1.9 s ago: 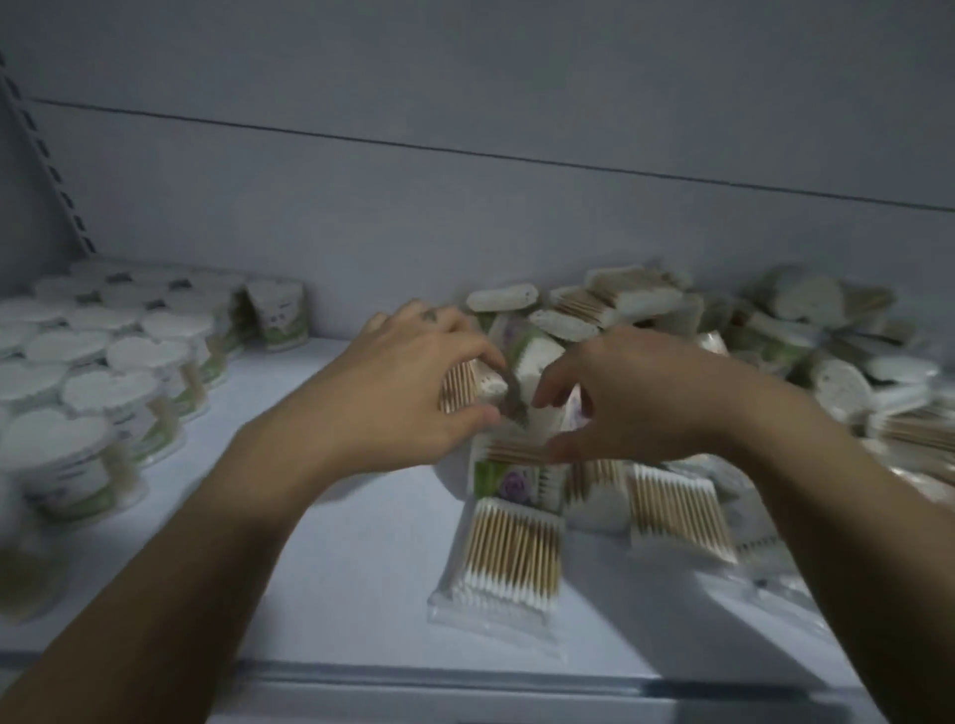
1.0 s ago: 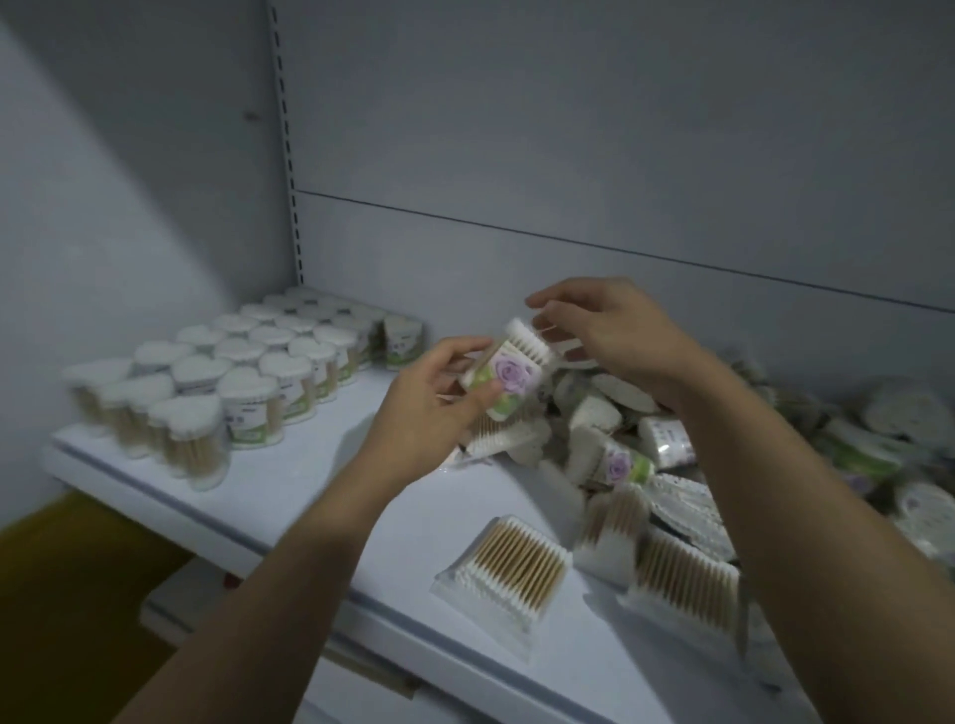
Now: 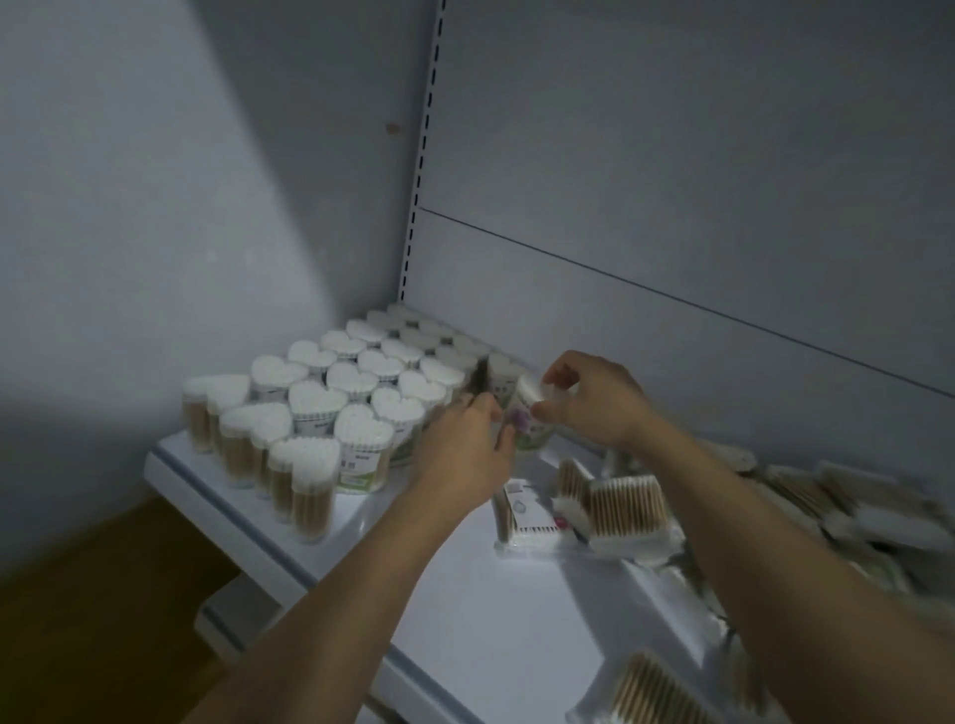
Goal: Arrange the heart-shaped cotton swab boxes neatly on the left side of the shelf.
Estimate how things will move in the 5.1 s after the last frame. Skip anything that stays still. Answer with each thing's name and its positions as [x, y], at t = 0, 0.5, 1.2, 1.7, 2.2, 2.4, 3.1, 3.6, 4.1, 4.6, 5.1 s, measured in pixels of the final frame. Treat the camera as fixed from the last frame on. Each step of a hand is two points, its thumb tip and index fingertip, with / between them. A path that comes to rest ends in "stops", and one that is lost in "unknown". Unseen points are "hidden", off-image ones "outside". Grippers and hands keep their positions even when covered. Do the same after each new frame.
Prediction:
heart-shaped cotton swab box: [527, 413] [486, 398] [492, 388] stops
heart-shaped cotton swab box: hidden hidden hidden hidden [741, 534] [740, 564] [658, 440] [526, 416] [485, 403] [491, 411] [484, 405]
flat bag of cotton swabs: [627, 512] [627, 512] [627, 512] [627, 512] [653, 508] [647, 511] [623, 517] stops
left hand: [510, 420]/[497, 410] [494, 448]/[494, 421] [507, 438]/[495, 399] [535, 436]/[526, 415] [704, 524]/[694, 484] [727, 548]/[726, 506] [663, 466]/[664, 409] [532, 430]/[534, 396] [484, 456]/[483, 445] [494, 459]/[499, 425] [490, 460]/[490, 405]
right hand: [531, 408]/[547, 381] [494, 399]/[498, 381] [533, 392]/[510, 371] [584, 389]/[569, 364] [721, 513]/[713, 473] [726, 566]/[739, 512] [693, 392]/[679, 411] [552, 401]/[540, 393] [478, 408]/[502, 384] [519, 400]/[492, 366] [520, 398]/[493, 385]

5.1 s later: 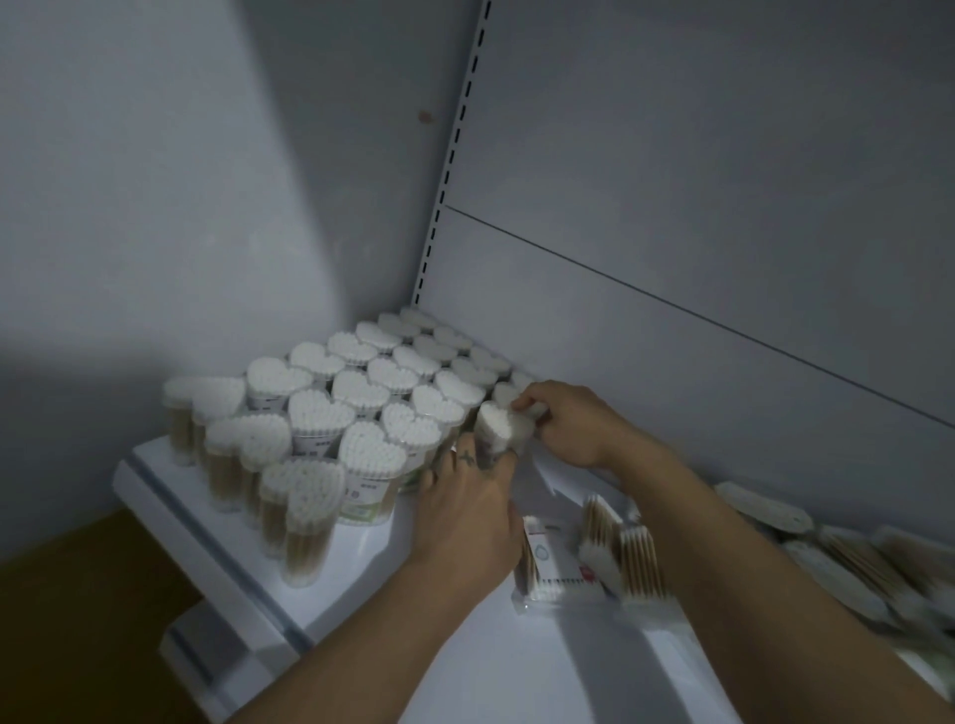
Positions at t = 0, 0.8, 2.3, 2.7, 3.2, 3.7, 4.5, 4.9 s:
heart-shaped cotton swab box: hidden hidden [808, 607] [780, 586] [776, 577] [682, 474] [538, 453] [492, 465]
left hand: [510, 494]/[513, 432] [537, 486]/[526, 461] [752, 514]/[754, 451] [734, 518]/[744, 485] [722, 532]/[735, 494] [650, 479]/[651, 447] [498, 506]/[487, 481] [482, 529]/[499, 487]
right hand: [545, 425]/[515, 407] [575, 430]/[562, 371] [817, 622]/[829, 544] [772, 581]/[815, 541] [792, 559]/[814, 548] [703, 524]/[729, 479] [533, 471]/[565, 428] [497, 493]/[496, 415]

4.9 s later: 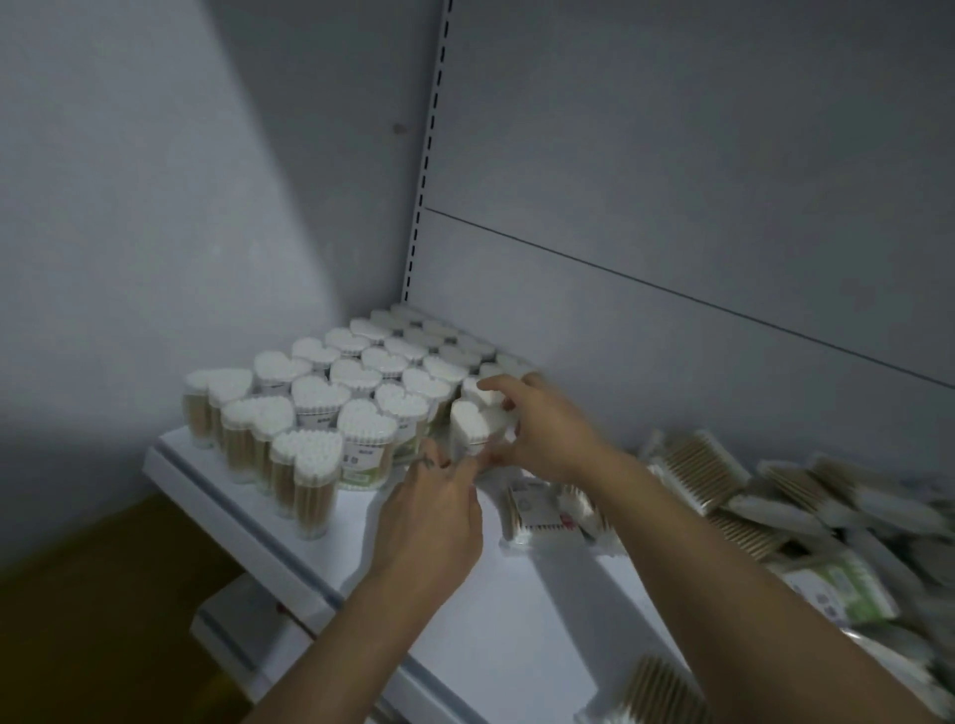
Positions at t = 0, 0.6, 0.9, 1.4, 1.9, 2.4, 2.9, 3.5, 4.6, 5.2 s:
heart-shaped cotton swab box: hidden hidden hidden hidden [874, 594] [858, 569] [824, 570] [468, 492] [434, 450] [441, 450]
left hand: [468, 484]/[482, 449] [467, 481]/[473, 416] [462, 487]/[471, 422] [633, 501]/[630, 476] [857, 605]/[846, 537] [864, 597]/[835, 522] [842, 523]/[827, 471] [463, 410]/[470, 401] [415, 402]/[468, 412] [486, 426]/[536, 417]
right hand: [481, 454]/[477, 387] [535, 413]/[495, 387] [535, 427]/[500, 397] [732, 490]/[698, 436] outside outside [798, 591]/[806, 501] [444, 516]/[510, 445] [409, 494]/[448, 441] [505, 476]/[565, 413]

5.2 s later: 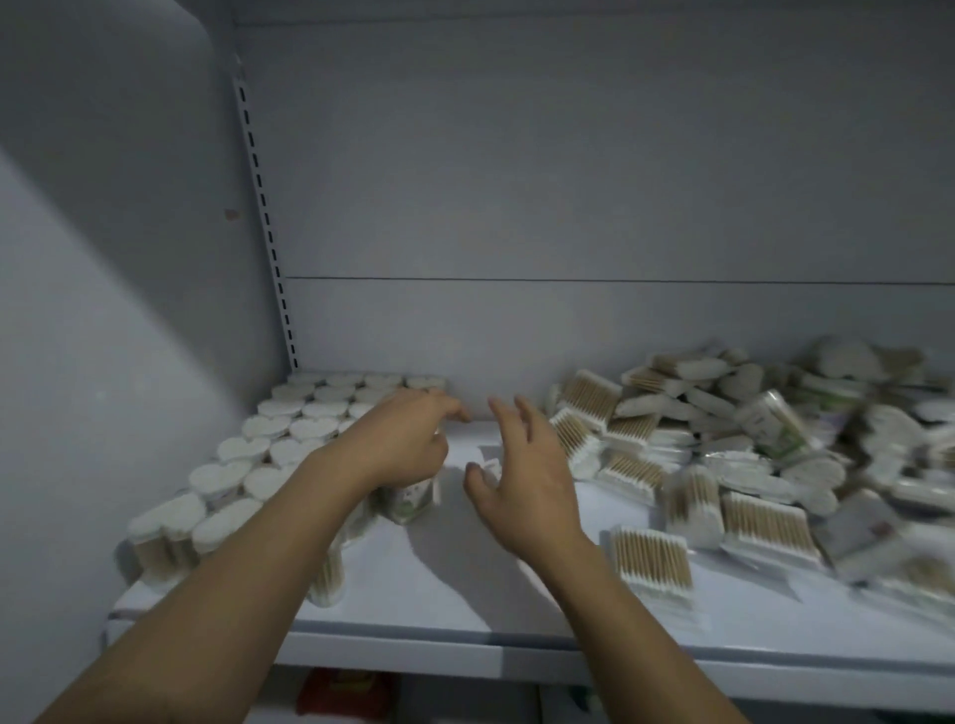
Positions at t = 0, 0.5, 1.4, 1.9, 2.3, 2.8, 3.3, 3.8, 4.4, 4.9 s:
heart-shaped cotton swab box: hidden hidden [762, 375] [556, 427] [475, 445] [406, 515] [390, 506] [391, 503] [402, 500] [402, 500]
left hand: [439, 434]/[470, 410] [685, 449]/[687, 411] [753, 396]/[716, 351] [560, 441]/[532, 400] [484, 464]/[463, 402] [350, 434]/[364, 406] [351, 459]/[399, 445] [370, 450]/[407, 431] [671, 460]/[677, 422] [840, 475]/[818, 436]
right hand: [472, 463]/[493, 397] [722, 443]/[743, 392] [778, 395]/[764, 381] [574, 441]/[575, 365] [492, 464]/[483, 405] [431, 523]/[404, 478] [413, 556]/[385, 494] [401, 534]/[394, 451] [688, 476]/[690, 425] [864, 485]/[844, 441]

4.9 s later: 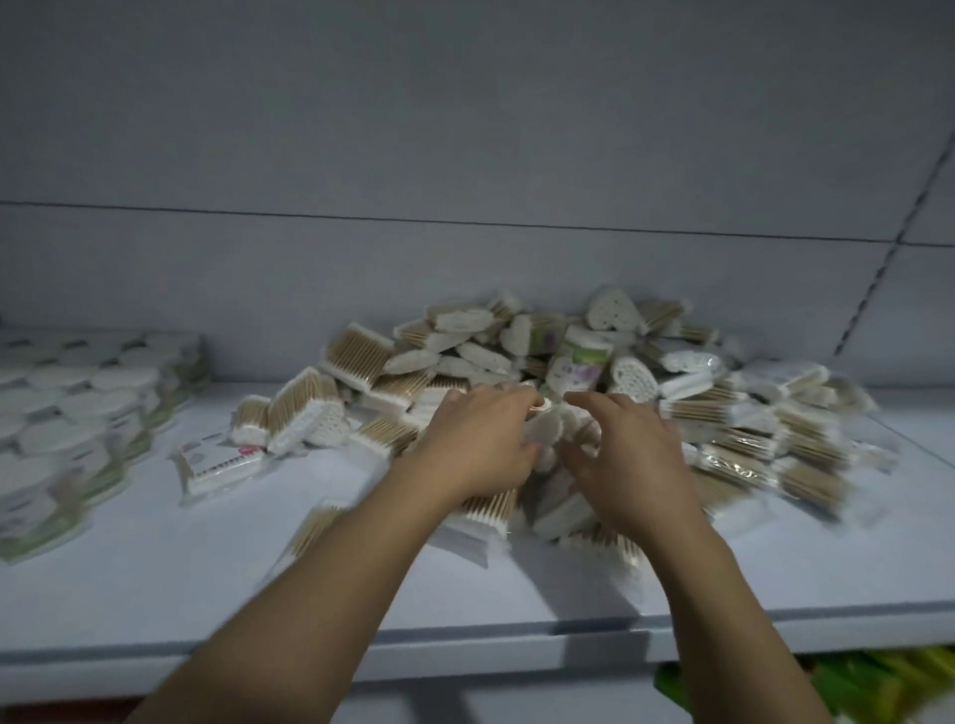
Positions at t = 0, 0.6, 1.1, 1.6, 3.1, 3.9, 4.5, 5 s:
heart-shaped cotton swab box: [554, 430] [546, 366] [347, 368] [15, 515] outside outside outside outside
left hand: [546, 434]/[544, 391] [546, 374]/[535, 352] [344, 412]/[326, 350] [37, 531]/[3, 496] outside outside outside outside
right hand: [567, 443]/[563, 396] [572, 399]/[584, 348] [373, 369]/[372, 325] [7, 520]/outside outside [16, 531]/[30, 455] outside outside

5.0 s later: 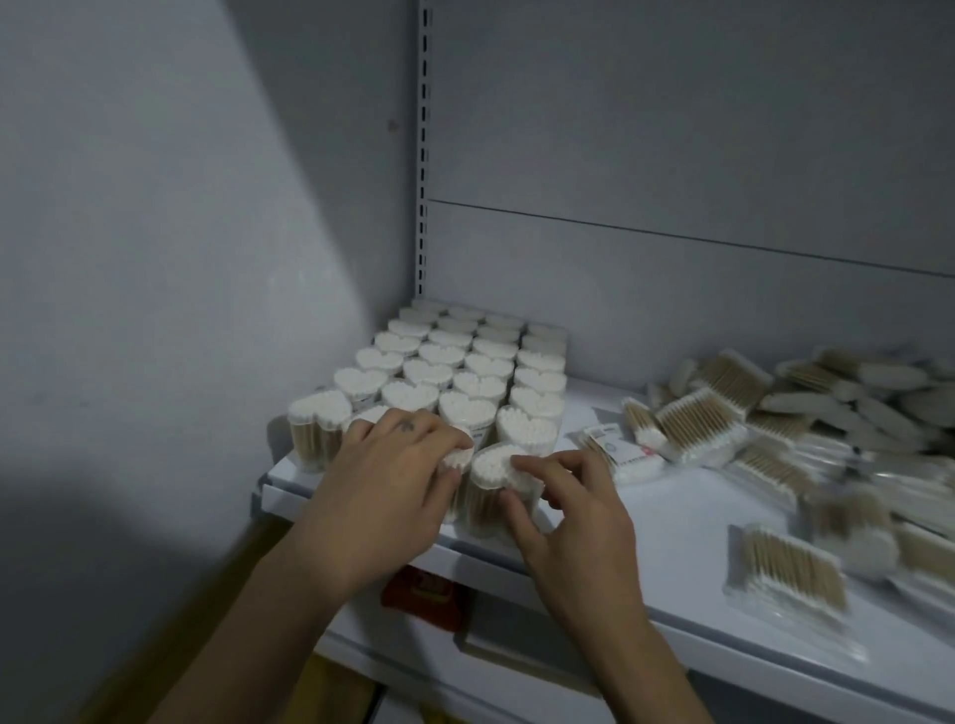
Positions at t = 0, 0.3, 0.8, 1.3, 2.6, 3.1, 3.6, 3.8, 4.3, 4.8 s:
heart-shaped cotton swab box: hidden hidden hidden hidden [728, 412] [682, 378] [644, 386] [638, 377] [596, 358] [597, 355]
left hand: [462, 467]/[475, 445] [515, 442]/[526, 411] [721, 446]/[703, 401] [721, 424]/[678, 415] [737, 464]/[741, 447] [695, 406]/[669, 357] [657, 406]/[627, 384] [643, 402]/[593, 364] [612, 419]/[598, 390] [611, 417]/[598, 388]
right hand: [501, 498]/[509, 464] [535, 506]/[554, 446] [751, 477]/[752, 437] [816, 434]/[808, 395] [729, 432]/[773, 423] [686, 365]/[676, 342] [634, 379]/[649, 366] [625, 373]/[633, 348] [598, 377]/[598, 360] [624, 386]/[605, 313]

